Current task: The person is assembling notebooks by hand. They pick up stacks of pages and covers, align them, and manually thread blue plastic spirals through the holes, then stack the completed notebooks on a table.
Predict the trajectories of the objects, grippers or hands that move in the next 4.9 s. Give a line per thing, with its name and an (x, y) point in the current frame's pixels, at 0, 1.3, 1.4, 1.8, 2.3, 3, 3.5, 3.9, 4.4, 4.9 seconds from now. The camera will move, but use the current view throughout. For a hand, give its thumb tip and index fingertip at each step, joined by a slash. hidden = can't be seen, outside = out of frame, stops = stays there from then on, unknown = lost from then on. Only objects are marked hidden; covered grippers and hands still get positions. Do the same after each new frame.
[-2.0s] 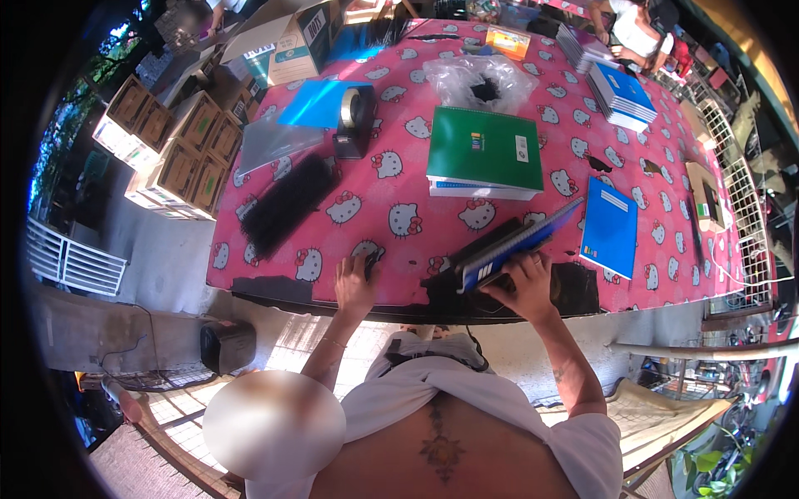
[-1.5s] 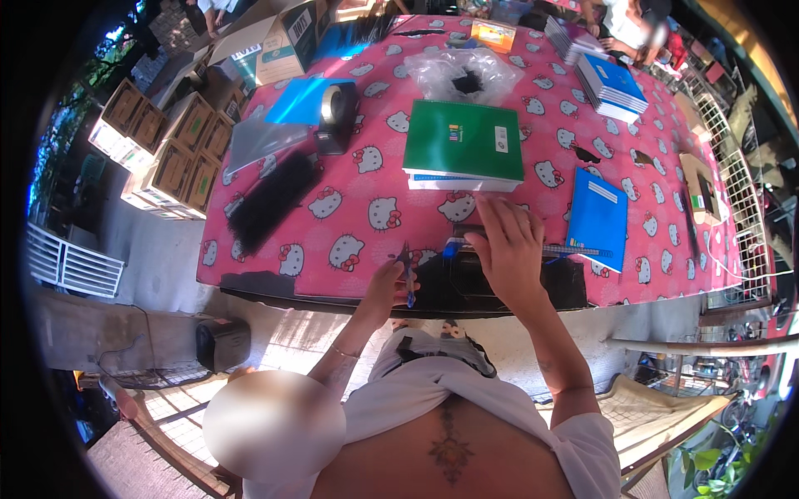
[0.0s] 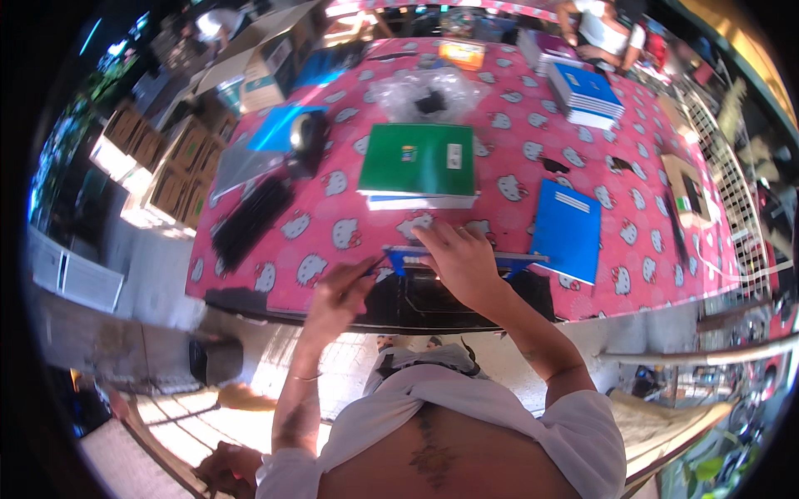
dark blue spiral notebook: (487, 259) (575, 236) stops
green notebook: (418, 160) (430, 167) (452, 202) (482, 222) (451, 251) (466, 258) (443, 250) (461, 252) stops
blue-handled pliers: (365, 271) hidden hidden (306, 284) stops
thin black spiral coil: hidden hidden hidden hidden hidden hidden (280, 224) (321, 233) (359, 238) (359, 219)
left hand: (364, 284)/(365, 266) (432, 208)/(444, 193) (454, 236)/(464, 220) (435, 218)/(438, 205) (416, 258)/(411, 237) (282, 222)/(267, 208) (290, 232)/(289, 223) (327, 240)/(328, 225) (370, 241)/(372, 229) (376, 227)/(375, 215)
right hand: (428, 252)/(427, 237) (510, 215)/(498, 205) (508, 213)/(493, 202) (523, 257)/(517, 243) (487, 275)/(495, 253) (492, 277)/(500, 264) (446, 252)/(457, 223) (408, 237)/(407, 224) stops

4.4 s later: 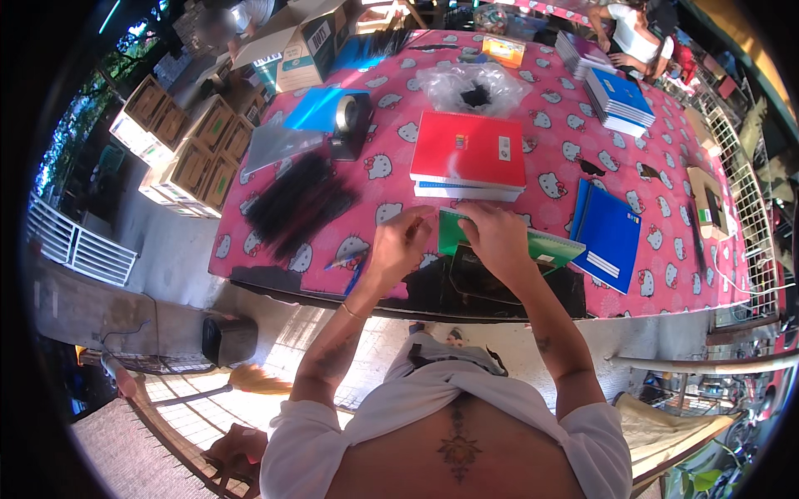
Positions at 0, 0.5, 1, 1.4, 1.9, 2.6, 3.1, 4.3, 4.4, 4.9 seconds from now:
thin black spiral coil: (418, 220) (419, 201) (429, 210) (430, 201) (433, 210) (439, 211) (458, 213) (487, 221) (483, 221) (470, 213)
left hand: (429, 224)/(431, 212) (436, 211)/(435, 199) (442, 218)/(446, 205) (467, 239)/(453, 198) (454, 220)/(449, 208) (475, 239)/(456, 190) (481, 261)/(470, 211) (503, 236)/(499, 226) (508, 245)/(506, 219) (510, 266)/(511, 220)
right hand: (466, 222)/(465, 212) (466, 223)/(464, 212) (466, 225)/(461, 209) (483, 225)/(477, 209) (499, 233)/(498, 223) (502, 229)/(499, 218) (520, 239)/(514, 222) (532, 259)/(529, 233) stops

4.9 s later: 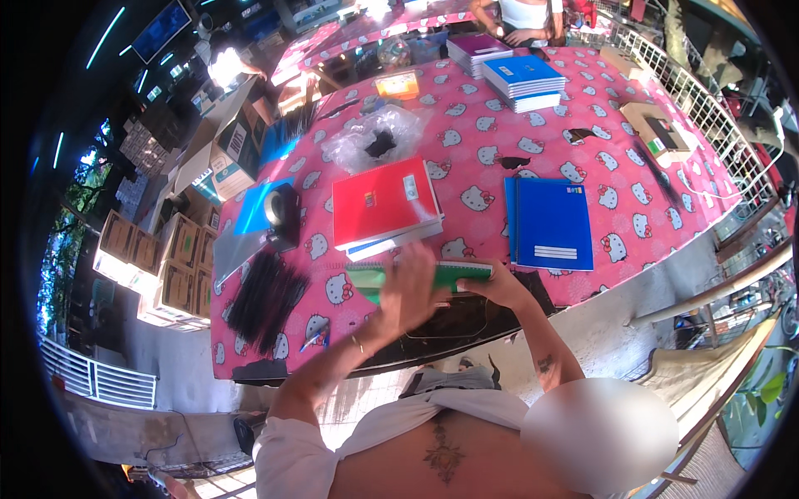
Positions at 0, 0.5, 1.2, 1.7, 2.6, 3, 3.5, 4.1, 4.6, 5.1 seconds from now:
green notebook: (422, 277) (415, 277) (440, 282) (465, 304) (452, 301) (447, 264) (571, 182) (565, 225) stops
red notebook: (385, 202) (385, 202) (385, 202) (385, 202) (385, 202) (385, 202) (375, 206) (403, 215) (453, 240) (458, 275)
blue-handled pliers: (320, 336) (320, 336) (320, 336) (322, 337) (372, 332) (331, 340) hidden hidden (319, 343) (319, 343)
large metal binding clamp: (446, 314) (446, 314) (446, 306) (471, 324) (443, 318) stops
thin black spiral coil: (387, 266) (405, 264) (442, 269) (470, 296) (456, 285) (473, 229) (608, 170) hidden hidden hidden
left hand: (446, 297)/(427, 256) (465, 297)/(456, 252) (361, 300)/(331, 277) (329, 341)/(315, 326) (358, 321)/(380, 317) (339, 342)/(332, 330) (373, 241)/(376, 230) (401, 253)/(406, 243) (379, 263)/(373, 228) (383, 290)/(386, 274)
right hand: (459, 283)/(451, 263) (459, 284)/(451, 262) (479, 305)/(479, 288) (445, 352)/(447, 329) (387, 297)/(388, 287) (495, 249)/(492, 233) (606, 162)/(601, 161) (451, 192)/(440, 198) (514, 266)/(512, 247) (499, 288)/(496, 277)

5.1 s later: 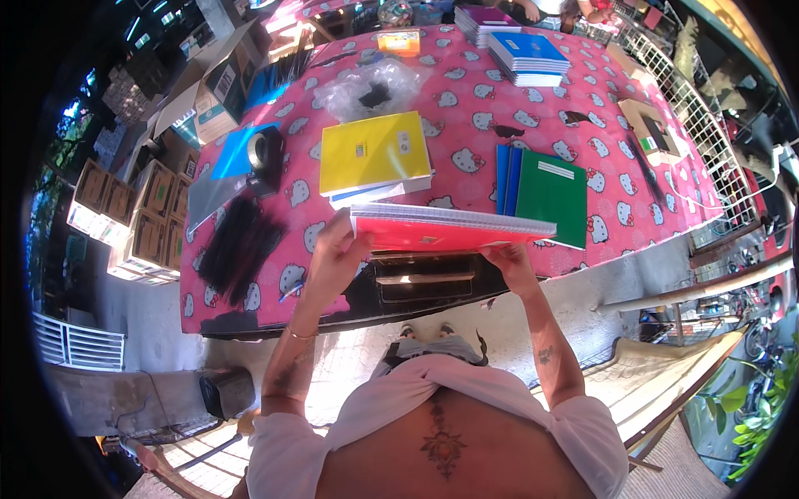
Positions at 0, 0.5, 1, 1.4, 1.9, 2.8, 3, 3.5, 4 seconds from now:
red notebook: (447, 231) (419, 238) (420, 240) (423, 219) (417, 245) stops
thin black spiral coil: hidden hidden hidden hidden hidden (262, 237) (315, 242) (320, 240) (330, 233)
left hand: (369, 239)/(374, 222) (371, 254)/(354, 225) (378, 256)/(374, 249) (363, 257)/(365, 248) (377, 268)/(356, 236) (265, 245)/(260, 228) (314, 256)/(313, 232) (329, 247)/(329, 234) (343, 245)/(338, 229)
right hand: (484, 249)/(482, 238) (467, 251)/(475, 224) (467, 248)/(470, 235) (483, 234)/(482, 222) (456, 261)/(470, 230) (352, 241)/(355, 235) (352, 239)/(354, 231) (356, 236)/(352, 228) (358, 244)/(354, 233)

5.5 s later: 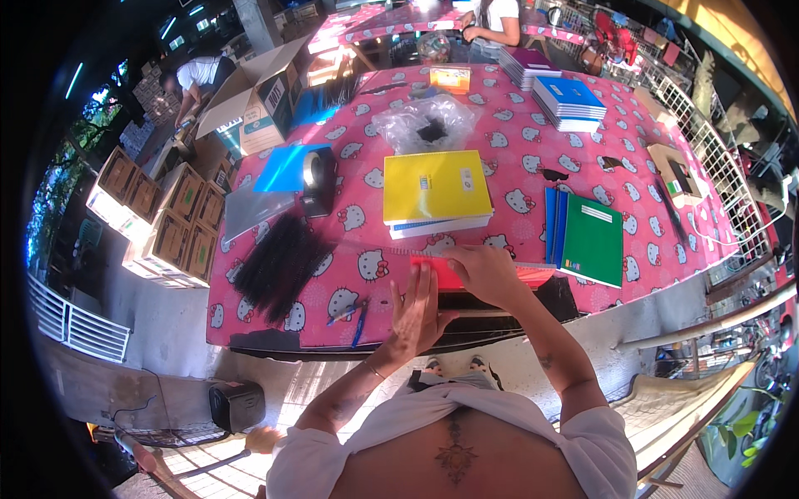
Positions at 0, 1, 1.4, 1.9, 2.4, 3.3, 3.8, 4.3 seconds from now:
red notebook: (481, 272) (481, 274) (476, 274) (497, 275) (482, 268) (467, 274) (474, 270) (518, 265)
large metal binding clamp: (477, 312) (477, 312) (477, 312) (477, 312) (477, 312) (477, 312) (477, 312) (504, 305)
thin black spiral coil: (406, 253) (418, 262) (422, 259) (439, 258) (433, 248) (446, 261) (460, 258) (525, 254)
left hand: (454, 302)/(428, 262) (467, 313)/(445, 276) (482, 315)/(468, 277) (484, 275)/(479, 260) (501, 293)/(486, 254) (515, 319)/(513, 275) (542, 314)/(533, 270) (492, 309)/(478, 298)
right hand: (454, 264)/(448, 257) (484, 273)/(473, 261) (482, 266)/(473, 243) (531, 287)/(526, 249) (516, 278)/(508, 263) (509, 285)/(501, 264) (514, 283)/(508, 268) (544, 318)/(550, 305)

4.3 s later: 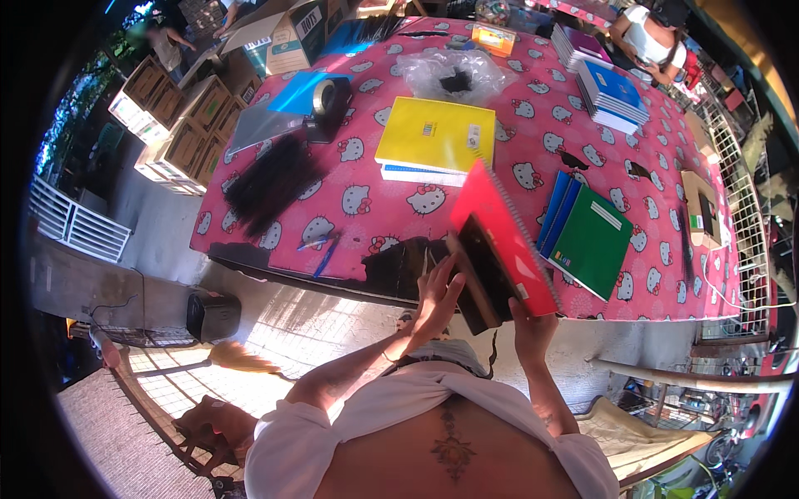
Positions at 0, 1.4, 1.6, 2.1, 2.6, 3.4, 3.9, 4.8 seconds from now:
red notebook: (502, 237) (497, 242) (501, 245) (632, 205) (585, 239) stops
yellow notebook: (436, 136) (436, 136) (436, 136) (436, 136) (439, 132) (488, 186) (478, 229) (473, 243)
blue-handled pliers: (323, 248) (400, 263) (398, 251) (325, 254) stops
large metal binding clamp: (474, 274) (457, 266) stops
thin black spiral coil: (518, 230) (503, 239) (511, 241) (687, 177) (618, 228) stops
left hand: (461, 275)/(452, 259) (389, 253)/(407, 246) (401, 253)/(398, 236) (415, 176)/(417, 156) (430, 160)/(437, 153) (417, 185)/(421, 158) (425, 226)/(429, 202) (296, 186)/(294, 172)
right hand: (512, 302)/(523, 290) (424, 234)/(428, 221) (433, 233)/(436, 219) (691, 204)/(694, 177) (492, 207)/(494, 188) (539, 222)/(534, 205) (512, 253)/(517, 235) (539, 247)/(569, 229)

